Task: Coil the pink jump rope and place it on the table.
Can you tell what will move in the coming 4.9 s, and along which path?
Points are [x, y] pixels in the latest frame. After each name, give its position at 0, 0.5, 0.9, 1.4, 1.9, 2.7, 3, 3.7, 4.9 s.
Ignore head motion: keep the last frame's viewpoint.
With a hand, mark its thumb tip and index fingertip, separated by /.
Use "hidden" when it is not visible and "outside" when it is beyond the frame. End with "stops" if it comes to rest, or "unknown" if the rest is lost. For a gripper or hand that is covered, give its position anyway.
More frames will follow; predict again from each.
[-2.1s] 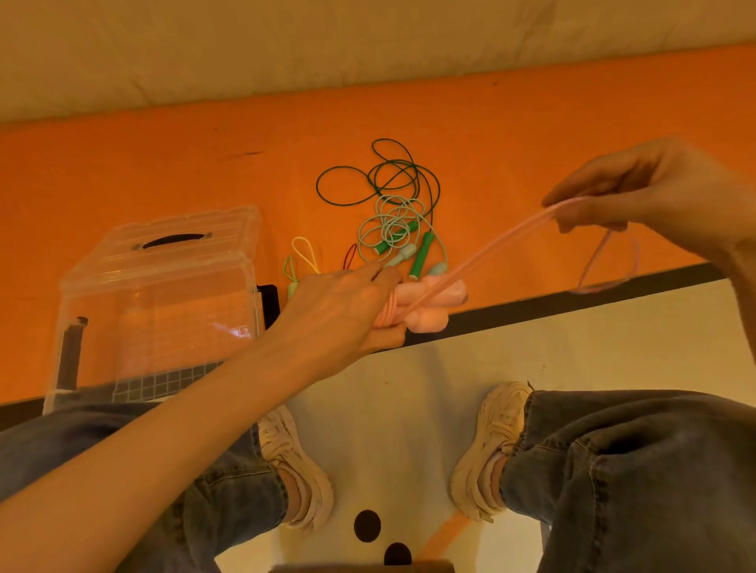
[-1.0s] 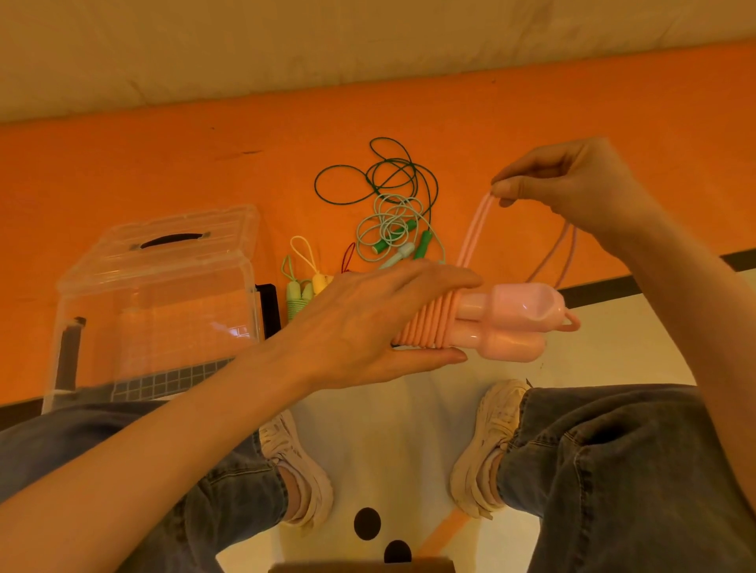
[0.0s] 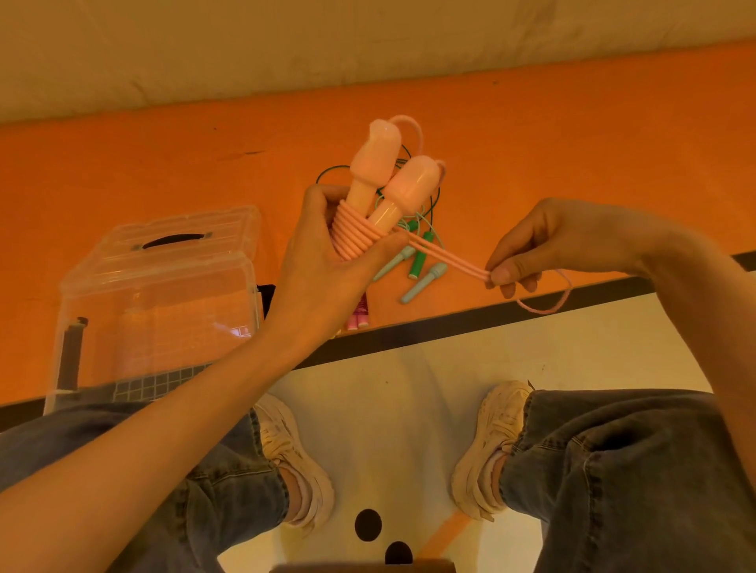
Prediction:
pink jump rope: [364, 225] [345, 222] [343, 226] [371, 246] [380, 259] [434, 323] [448, 320] [421, 276] [360, 225]
left hand: [409, 234]/[365, 198] [387, 227]/[356, 193] [381, 229]/[351, 199] [392, 269]/[382, 209] [394, 275]/[378, 220] [453, 344]/[438, 280] [442, 347]/[466, 279] [445, 307]/[428, 238] [394, 239]/[364, 188]
right hand: [493, 276]/[482, 284] [485, 258]/[460, 249] [489, 275]/[461, 277] [490, 267]/[461, 276] [517, 273]/[481, 249] [496, 179]/[494, 172] [498, 187]/[493, 183] [505, 203]/[499, 196] [484, 310]/[468, 319]

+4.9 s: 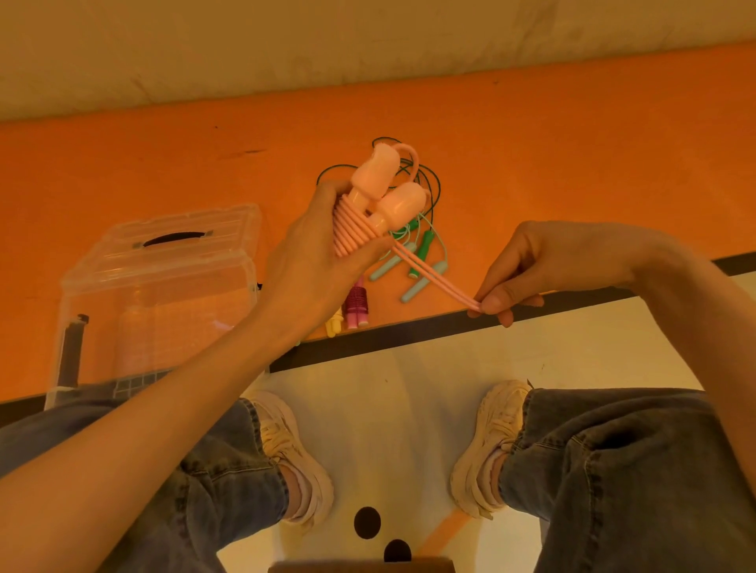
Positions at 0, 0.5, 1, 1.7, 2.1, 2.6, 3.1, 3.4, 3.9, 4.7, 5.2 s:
pink jump rope: [360, 222] [393, 254] [392, 257] [412, 302] [429, 297] [405, 238] [360, 208] [364, 212] [352, 203] [372, 211] [385, 213]
left hand: [394, 236]/[365, 186] [400, 278]/[386, 215] [413, 274]/[386, 230] [427, 322]/[421, 279] [447, 335]/[433, 261] [453, 274]/[425, 185] [392, 209]/[370, 179] [395, 212]/[389, 193] [380, 196]/[373, 185] [374, 183]/[409, 204] [405, 184]/[412, 200]
right hand: [484, 307]/[467, 317] [485, 269]/[466, 285] [490, 253]/[457, 270] [470, 186]/[455, 167] [477, 189]/[466, 184] [477, 204]/[469, 203] [479, 183]/[463, 167] [494, 158]/[478, 140] [480, 164]/[469, 133] [461, 169]/[430, 146] [490, 158]/[457, 201]

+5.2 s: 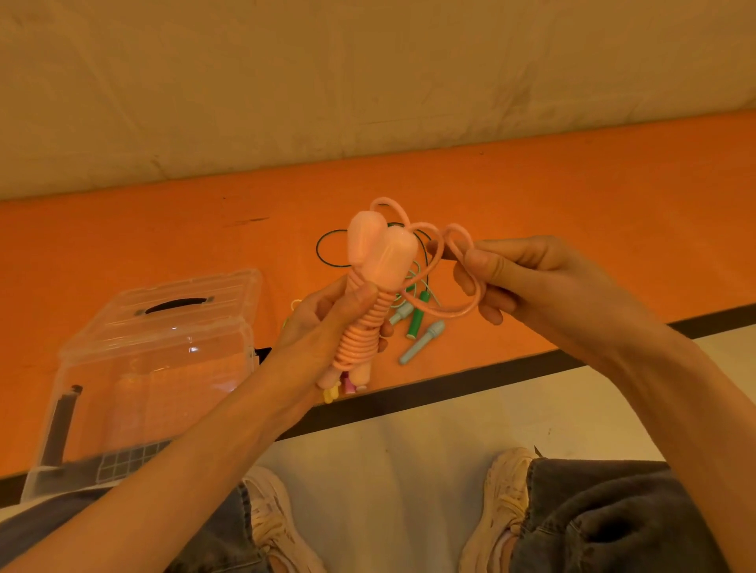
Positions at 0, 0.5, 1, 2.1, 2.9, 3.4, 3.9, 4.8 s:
pink jump rope: [371, 305] [369, 307] [383, 315] [398, 351] [391, 332] [393, 339] stops
left hand: [387, 283]/[397, 291] [382, 281]/[393, 297] [397, 321]/[418, 310] [411, 364]/[443, 351] [415, 372]/[438, 301] [426, 384]/[431, 301] [427, 379]/[428, 302] [424, 377]/[425, 291]
right hand: [466, 257]/[439, 290] [452, 295]/[433, 290] [479, 284]/[436, 266] [496, 329]/[458, 294] [470, 311]/[456, 311] [462, 331]/[454, 341] [504, 229]/[503, 240] [466, 303]/[452, 269]

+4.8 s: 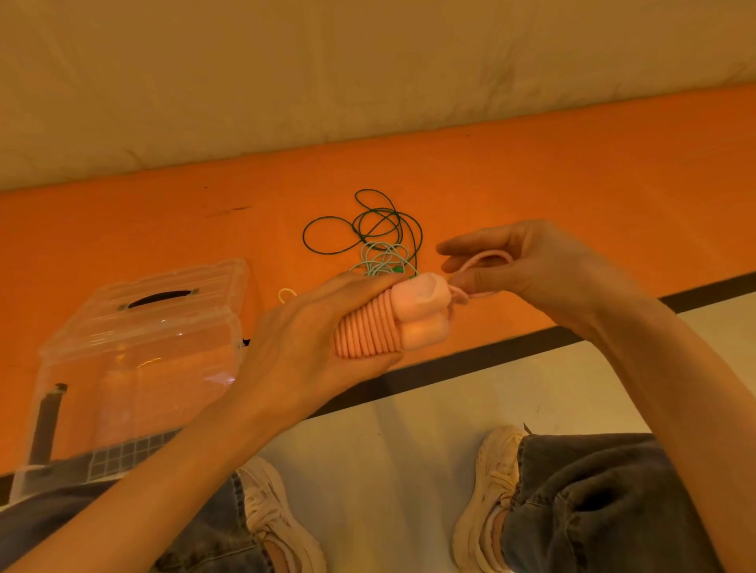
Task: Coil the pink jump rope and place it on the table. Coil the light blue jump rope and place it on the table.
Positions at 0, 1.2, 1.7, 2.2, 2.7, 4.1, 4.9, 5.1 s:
pink jump rope: [378, 323] [366, 329] [355, 396] [345, 449] [292, 465] [294, 403] [302, 407] [302, 405]
left hand: [407, 359]/[406, 272] [398, 359]/[387, 291] [399, 423]/[383, 350] [396, 458]/[361, 386] [326, 460]/[309, 418] [301, 435]/[284, 409] [310, 420]/[293, 410] [306, 414]/[286, 408]
right hand: [449, 283]/[434, 250] [455, 214]/[417, 246] [408, 308]/[385, 304] [394, 283]/[390, 284] [331, 419]/[337, 391] [305, 410]/[307, 401] [315, 414]/[318, 403] [318, 412]/[324, 402]

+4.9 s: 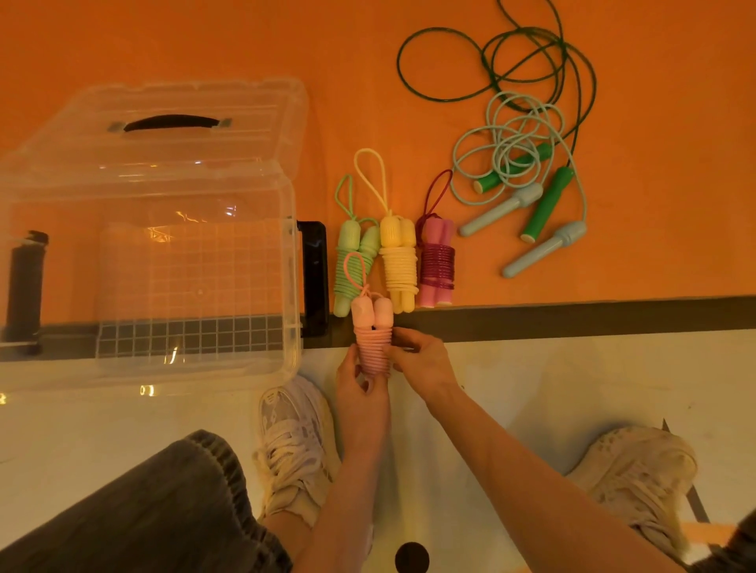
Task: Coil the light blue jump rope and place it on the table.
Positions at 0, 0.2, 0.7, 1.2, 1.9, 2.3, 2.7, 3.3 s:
light blue jump rope: [512, 171] [512, 171] [512, 171] [512, 171] [542, 171] [522, 135] [503, 90] outside
left hand: [382, 360]/[356, 337] [379, 353]/[348, 333] [451, 304]/[434, 268] [511, 259]/[509, 220] [503, 268]/[513, 242] [527, 180]/[538, 176] [597, 71]/[607, 68] outside
right hand: [385, 347]/[389, 329] [392, 347]/[397, 331] [504, 316]/[500, 308] [561, 271]/[559, 254] [585, 242]/[597, 240] [526, 219]/[520, 210] [485, 233]/[489, 215] outside

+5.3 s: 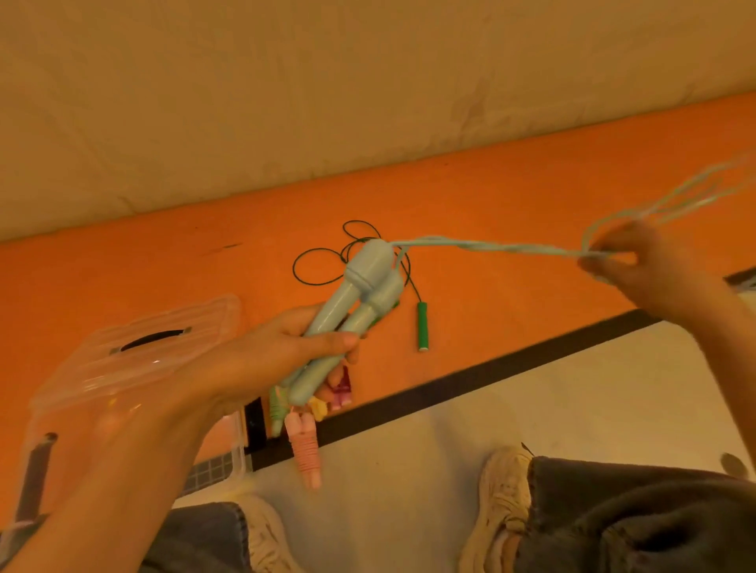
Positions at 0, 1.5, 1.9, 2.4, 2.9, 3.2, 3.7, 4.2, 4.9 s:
light blue jump rope: [352, 305] [404, 327] [399, 326] [396, 320] [394, 304] [406, 305] [414, 302] [410, 307] [404, 315]
left hand: [365, 342]/[366, 352] [405, 356]/[411, 351] [374, 374]/[376, 324] [400, 357]/[363, 331] [392, 335]/[373, 326] [409, 340]/[405, 325] [417, 342]/[419, 298] [410, 340]/[397, 344] [405, 352]/[371, 338]
right hand: [576, 250]/[583, 257] [456, 320]/[439, 302] [453, 306]/[441, 312] [452, 310]/[444, 306] [446, 273]/[437, 274] [443, 267]/[433, 264] [462, 259]/[441, 253] [457, 268]/[449, 267] [446, 252]/[435, 283]

